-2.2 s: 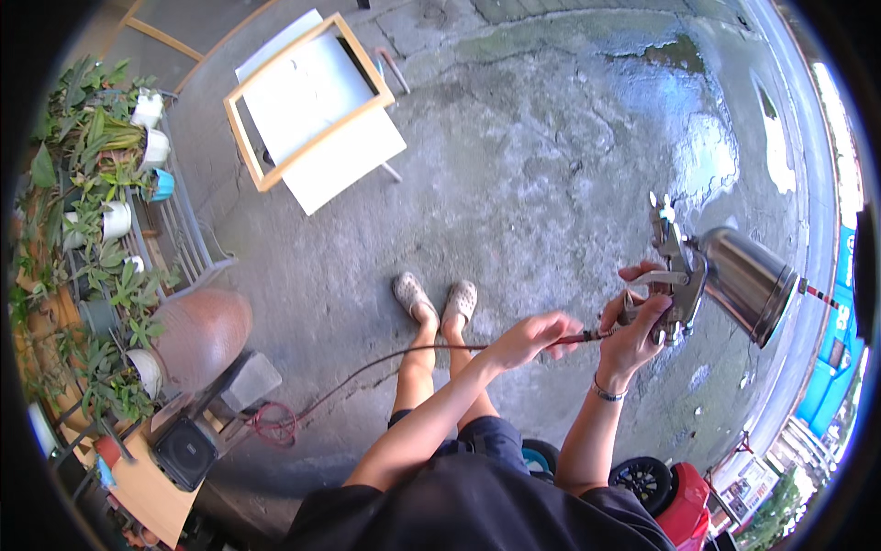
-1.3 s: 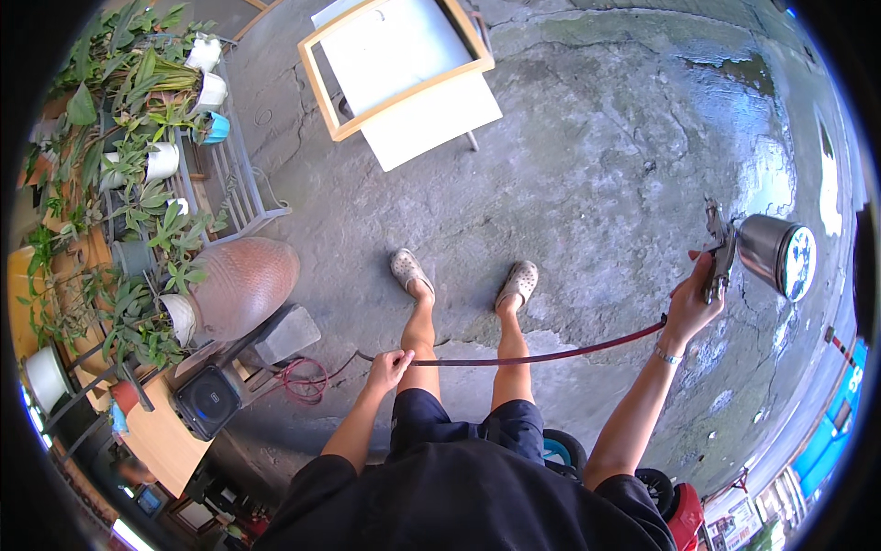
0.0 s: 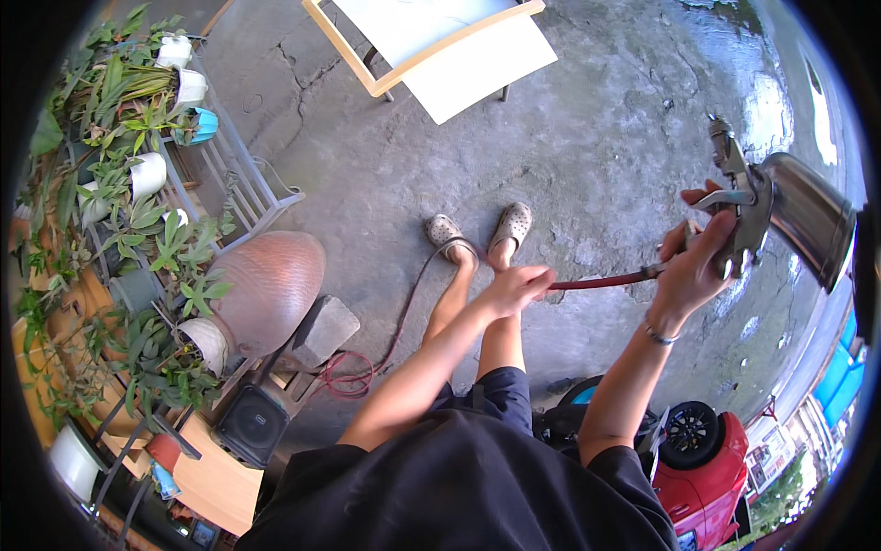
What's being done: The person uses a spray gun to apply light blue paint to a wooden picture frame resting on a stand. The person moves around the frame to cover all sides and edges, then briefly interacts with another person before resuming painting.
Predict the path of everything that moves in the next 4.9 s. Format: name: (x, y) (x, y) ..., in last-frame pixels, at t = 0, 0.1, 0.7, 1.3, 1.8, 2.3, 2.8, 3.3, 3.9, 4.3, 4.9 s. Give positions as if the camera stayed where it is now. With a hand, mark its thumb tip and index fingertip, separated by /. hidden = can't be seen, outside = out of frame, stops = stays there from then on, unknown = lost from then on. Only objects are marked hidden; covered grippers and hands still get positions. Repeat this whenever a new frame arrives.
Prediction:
metal spray gun with paint cup: (765, 204) (759, 179) (539, 130) (531, 106) (485, 141) (491, 115) (603, 59) (615, 70) (641, 60) (555, 99) (434, 158)
red air hose: (475, 251) (511, 297) (398, 310) (392, 301) (370, 307) (387, 300) (447, 249) (448, 249) (446, 237) (398, 271) (352, 310)
left hand: (553, 275)/(542, 292) (467, 284)/(457, 301) (305, 307)/(306, 324) (302, 314)/(304, 333) (270, 316)/(279, 336) (291, 307)/(296, 331) (344, 274)/(343, 299) (339, 270)/(342, 298) (343, 274)/(344, 301) (292, 285)/(296, 312) (251, 305)/(259, 327)
right hand: (727, 209)/(710, 187) (717, 179)/(707, 173) (508, 172)/(514, 171) (501, 145)/(509, 145) (457, 180)/(466, 181) (467, 155)/(481, 157) (575, 78)/(576, 85) (581, 87)/(584, 90) (610, 67)/(607, 71) (521, 123)/(526, 128) (410, 196)/(419, 194)

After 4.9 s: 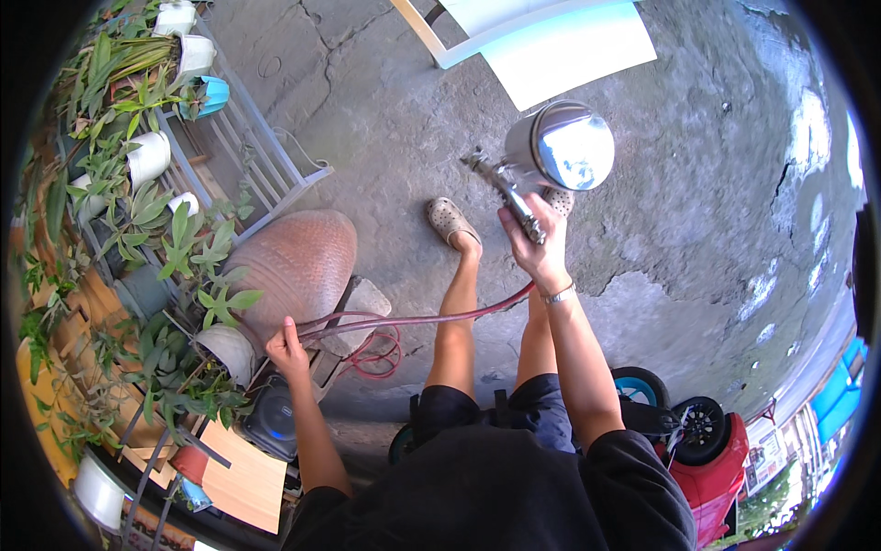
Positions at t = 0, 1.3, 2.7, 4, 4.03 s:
metal spray gun with paint cup: (534, 165) (570, 61) hidden outside outside
red air hose: (406, 321) (419, 339) (424, 81) (330, 98) (330, 96)
left hand: (286, 319)/(296, 341) (287, 325)/(296, 350) (243, 135)/(239, 165) (136, 173)/(161, 211) (136, 172)/(161, 209)
right hand: (501, 211)/(512, 208) (530, 128)/(551, 138) unknown

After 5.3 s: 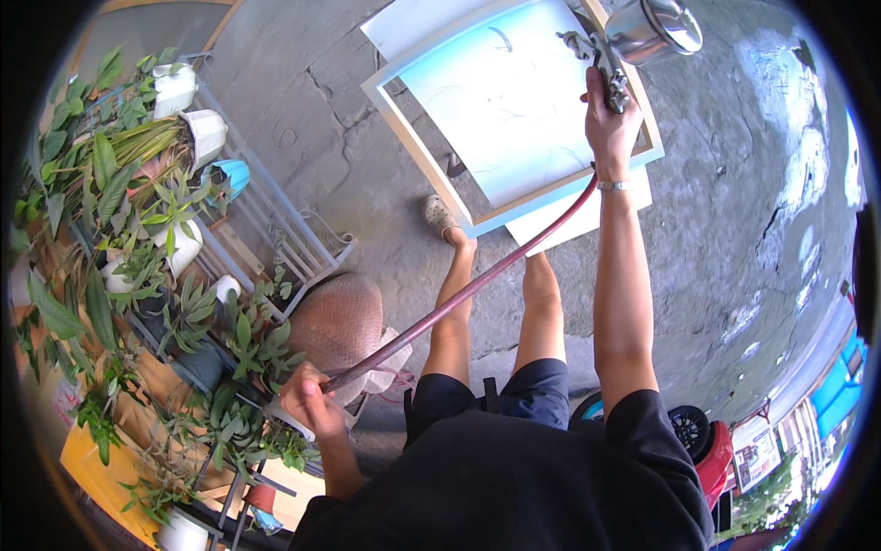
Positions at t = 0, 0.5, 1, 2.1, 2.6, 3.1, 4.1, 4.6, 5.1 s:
metal spray gun with paint cup: (622, 44) (659, 65) (590, 66) (484, 123) (551, 60) (734, 137) (531, 451) (394, 370) (339, 307)
red air hose: (454, 300) (447, 287) (431, 324) (366, 344) (400, 315) (441, 261) (358, 259) (284, 165) (260, 144)
left hand: (306, 380)/(324, 384) (295, 371)/(316, 374) (288, 367)/(309, 377) (236, 375)/(259, 386) (272, 376)/(291, 380) (301, 316)/(291, 332) (270, 190)/(251, 189) (233, 81)/(218, 87) (218, 42)/(197, 50)
right hand: (587, 71)/(591, 82) (616, 79)/(613, 84) (554, 109)/(562, 113) (455, 175)/(466, 179) (514, 104)/(528, 115) (670, 140)/(675, 141) (509, 427)/(499, 403) (367, 331)/(365, 319) (301, 288)/(308, 295)

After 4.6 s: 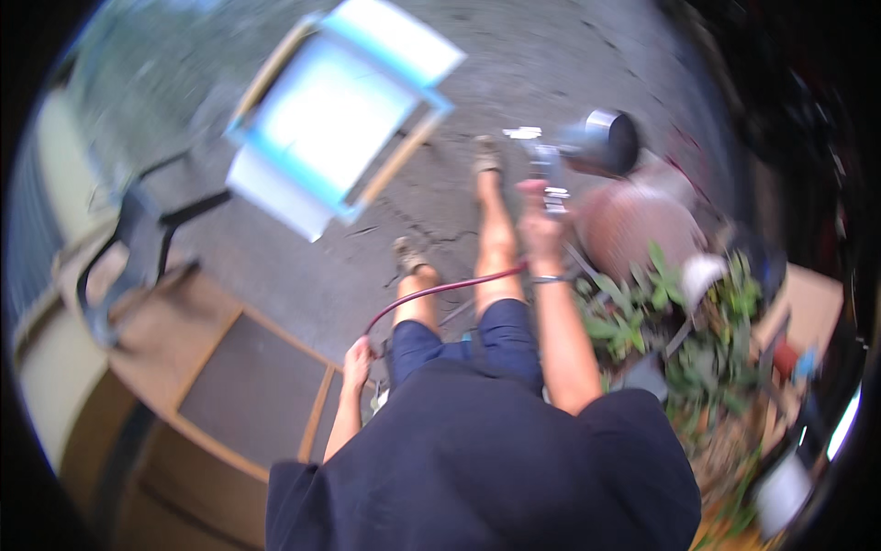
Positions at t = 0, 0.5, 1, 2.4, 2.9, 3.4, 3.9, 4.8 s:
metal spray gun with paint cup: (573, 152) (492, 211) (438, 273) (583, 178) (517, 182) (455, 230) (414, 275) (518, 156)
red air hose: (440, 288) (427, 313) (371, 330) (440, 290) (425, 297) (402, 320) (396, 336) (429, 268)
left hand: (365, 337)/(373, 352) (332, 353)/(340, 372) (286, 363)/(297, 372) (370, 326)/(372, 315) (366, 329)/(367, 320) (345, 341)/(346, 332) (339, 344)/(341, 336) (370, 321)/(369, 309)
right hand: (528, 183)/(526, 188) (468, 246)/(485, 241) (393, 297)/(408, 282) (548, 196)/(543, 197) (492, 207)/(495, 207) (439, 263)/(449, 261) (412, 306)/(419, 292) (498, 154)/(500, 158)

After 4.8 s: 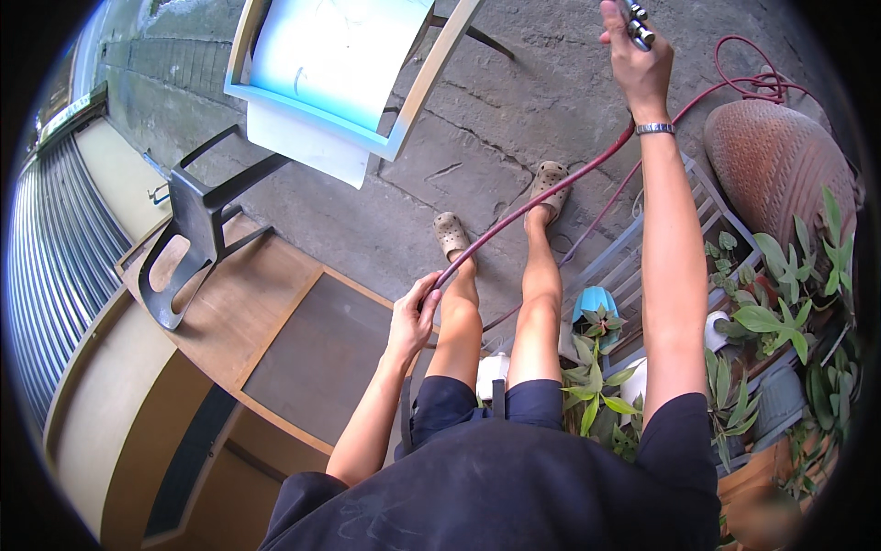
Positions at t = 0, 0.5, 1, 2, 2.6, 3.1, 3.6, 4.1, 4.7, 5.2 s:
metal spray gun with paint cup: (636, 19) (595, 60) (529, 130) (566, 59) (602, 4) (518, 110) (441, 224) (491, 16) outside hidden
red air hose: (523, 209) (507, 254) (483, 281) (501, 259) (527, 250) (481, 282) (460, 309) (480, 275) (511, 192) (431, 197)
left hand: (438, 291)/(437, 273) (418, 311)/(420, 296) (401, 323)/(402, 309) (416, 315)/(416, 300) (427, 299)/(430, 285) (400, 308)/(404, 295) (392, 317)/(396, 305) (388, 303)/(392, 288) (396, 268)/(398, 247) (328, 316)/(336, 300)
right hand: (602, 13)/(606, 28) (564, 110)/(576, 120) (508, 193)/(527, 193) (541, 110)/(550, 119) (574, 59)/(592, 78) (495, 186)/(516, 180) (423, 289)/(443, 270) (479, 99)/(518, 122) outside outside

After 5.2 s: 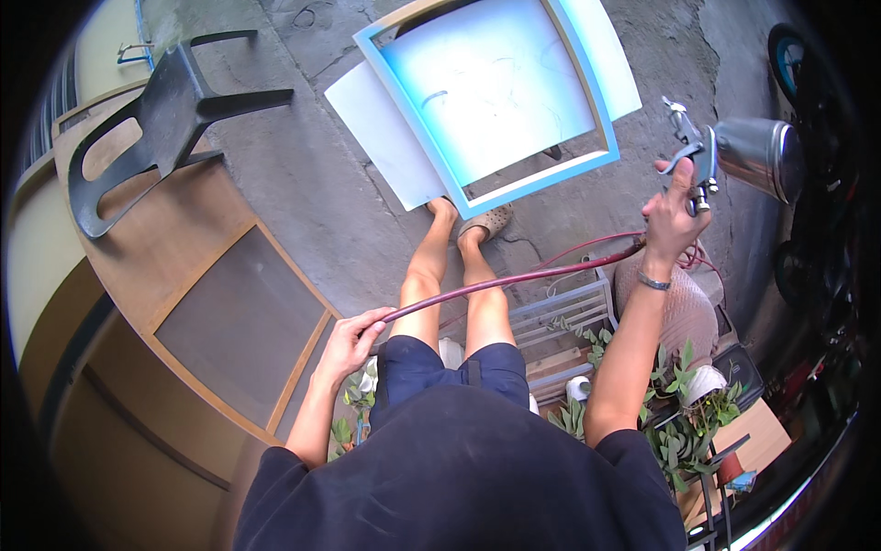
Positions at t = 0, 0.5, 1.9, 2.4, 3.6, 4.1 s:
metal spray gun with paint cup: (727, 152) (692, 71) (538, 20) (585, 12) (636, 7) (496, 35)
red air hose: (509, 280) (472, 241) (431, 233) (452, 216) (452, 198) (395, 238)
left hand: (383, 323)/(389, 310) (355, 323)/(363, 306) (327, 326)/(331, 310) (348, 317)/(354, 298) (353, 305)/(357, 286) (304, 317)/(305, 303)
right hand: (676, 163)/(661, 163) (646, 71)/(633, 81) (504, 49)/(508, 60) (551, 31)/(549, 48) (585, 20)/(582, 36) (461, 72)/(468, 83)

